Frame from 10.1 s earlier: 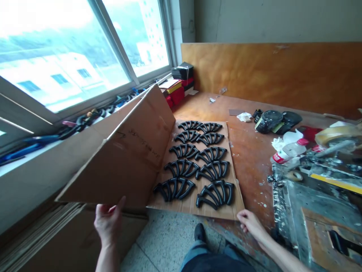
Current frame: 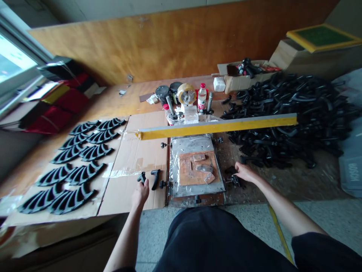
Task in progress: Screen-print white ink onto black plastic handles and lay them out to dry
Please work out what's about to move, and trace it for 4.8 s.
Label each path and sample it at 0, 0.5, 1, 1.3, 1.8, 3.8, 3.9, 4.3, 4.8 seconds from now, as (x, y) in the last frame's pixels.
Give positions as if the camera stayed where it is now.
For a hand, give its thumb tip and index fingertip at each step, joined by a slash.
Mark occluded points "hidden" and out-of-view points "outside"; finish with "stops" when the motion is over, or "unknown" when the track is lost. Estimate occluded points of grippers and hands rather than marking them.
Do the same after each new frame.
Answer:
yellow-edged printing screen frame: (218, 126) (218, 126) (205, 166) (203, 165) (202, 164) (222, 122) (222, 122) (217, 137) (206, 163)
small ink squeegee: (191, 115) (191, 115) (191, 115) (187, 148) (188, 166) (188, 121) (188, 121) (188, 121) (190, 145)
black plastic handle: (162, 179) (149, 182) stops
black plastic handle: (231, 171) (194, 165) hidden hidden hidden hidden (142, 185) stops
right hand: (235, 173)/(234, 170) (203, 165)/(196, 163) (226, 141)/(225, 139) (193, 150)/(191, 145) (202, 165)/(198, 168) (202, 163)/(196, 162) (199, 164)/(193, 163) (195, 172)/(192, 164) (200, 144)/(198, 135)

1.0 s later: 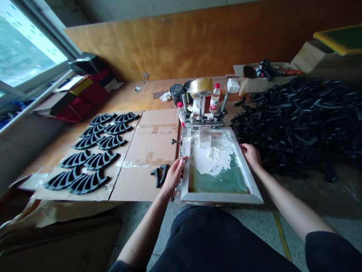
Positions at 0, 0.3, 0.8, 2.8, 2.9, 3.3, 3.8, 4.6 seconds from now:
yellow-edged printing screen frame: (217, 165) (213, 163) (212, 163) (236, 123) (236, 123) (229, 138) (214, 163) (214, 163)
small ink squeegee: (205, 138) (204, 144) (206, 162) (212, 116) (212, 116) (212, 116) (207, 141) (209, 171)
left hand: (184, 160)/(187, 157) (189, 167)/(186, 159) (189, 167)/(186, 160) unknown
right hand: (238, 143)/(236, 140) (203, 148)/(202, 143) (211, 164)/(208, 166) (212, 162)/(205, 161) (208, 163)/(202, 162) (204, 171)/(201, 163) (211, 143)/(210, 134) (210, 169)/(205, 170)

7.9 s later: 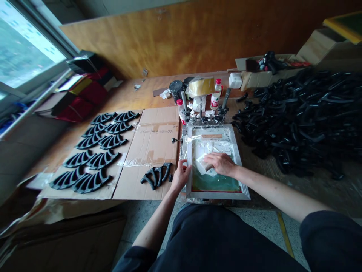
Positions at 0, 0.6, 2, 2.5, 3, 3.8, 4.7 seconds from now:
yellow-edged printing screen frame: (215, 162) (223, 155) (252, 122) (252, 122) (216, 163) (214, 162) (243, 120)
small ink squeegee: (207, 165) (205, 110) (205, 110) (205, 110) (205, 110) (208, 164) (205, 111)
black plastic handle: hidden hidden (247, 157) (203, 162) hidden hidden (210, 161)
left hand: (190, 166)/(187, 163) (176, 145)/(186, 147) (150, 179)/(150, 183) (165, 136)/(173, 138) (183, 162)/(186, 157) (190, 167)/(187, 161) (173, 129)/(183, 128)
right hand: (213, 164)/(206, 165) (236, 118)/(234, 114) (250, 157)/(244, 155) (206, 165)/(201, 161) (240, 140)/(237, 137) (214, 164)/(207, 166) (219, 154)/(222, 155)

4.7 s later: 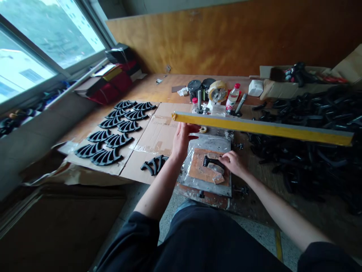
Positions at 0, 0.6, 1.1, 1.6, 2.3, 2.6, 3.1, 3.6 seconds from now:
yellow-edged printing screen frame: (255, 128) (233, 126) stops
black plastic handle: (173, 163) (173, 163) (165, 160) (166, 158) (163, 157) (161, 155) (161, 154) (167, 114)
black plastic handle: (162, 162) (162, 162) (151, 157) (150, 154) (149, 154) (148, 152) (149, 150) (158, 109)
black plastic handle: (157, 164) (157, 164) (148, 158) (142, 155) (144, 154) (143, 151) (144, 150) (155, 108)
black plastic handle: (152, 165) (152, 165) (142, 159) (137, 156) (138, 154) (137, 151) (138, 149) (150, 107)
black plastic handle: (146, 167) (138, 168) (133, 160) (127, 157) (129, 154) (129, 151) (129, 148) (142, 105)
black plastic handle: (213, 162) (160, 160) (150, 151) (153, 147) (151, 146) (150, 146) (150, 145) (161, 109)
left hand: (184, 122)/(193, 123) (154, 170)/(160, 174) (143, 161)/(144, 168) (143, 156)/(140, 166) (145, 156)/(140, 164) (143, 154)/(138, 159) (156, 160)/(153, 154) (163, 119)/(162, 115)
right hand: (223, 156)/(226, 158) (165, 172)/(166, 170) (154, 161)/(159, 162) (157, 155)/(161, 156) (155, 155)/(159, 156) (155, 156)/(158, 155) (155, 155)/(158, 153) (161, 152)/(162, 145)

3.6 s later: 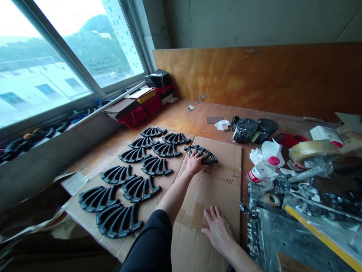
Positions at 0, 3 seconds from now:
black plastic handle: (208, 156) (234, 156)
black plastic handle: (203, 153) (231, 155)
black plastic handle: (199, 150) (227, 156)
black plastic handle: (194, 150) (225, 155)
black plastic handle: (188, 150) (222, 156)
black plastic handle: (213, 159) (237, 156)
left hand: (207, 166)/(204, 159) outside/(210, 264)
right hand: (206, 231)/(205, 211) outside

